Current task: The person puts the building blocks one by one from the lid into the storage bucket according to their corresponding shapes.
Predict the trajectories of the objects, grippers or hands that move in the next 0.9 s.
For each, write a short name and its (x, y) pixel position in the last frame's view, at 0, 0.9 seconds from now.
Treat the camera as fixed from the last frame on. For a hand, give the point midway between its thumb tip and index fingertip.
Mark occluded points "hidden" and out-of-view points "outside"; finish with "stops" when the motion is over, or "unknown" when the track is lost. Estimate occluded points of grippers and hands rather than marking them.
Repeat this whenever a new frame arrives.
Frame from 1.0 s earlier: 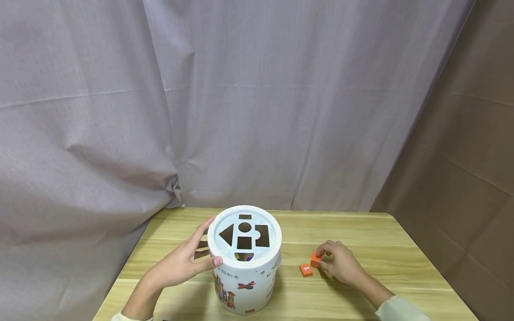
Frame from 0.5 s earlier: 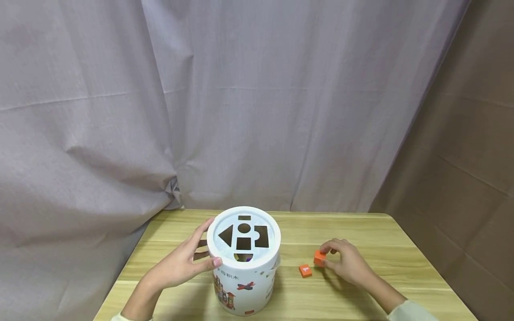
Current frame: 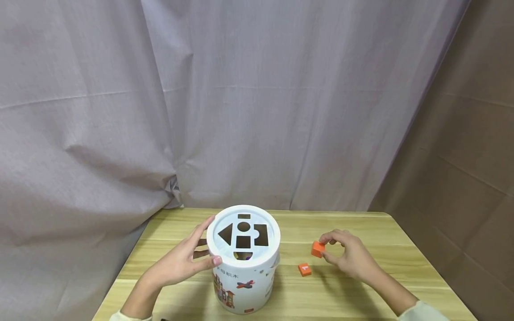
orange cube block: (318, 250) (303, 236)
right hand: (329, 248) (316, 234)

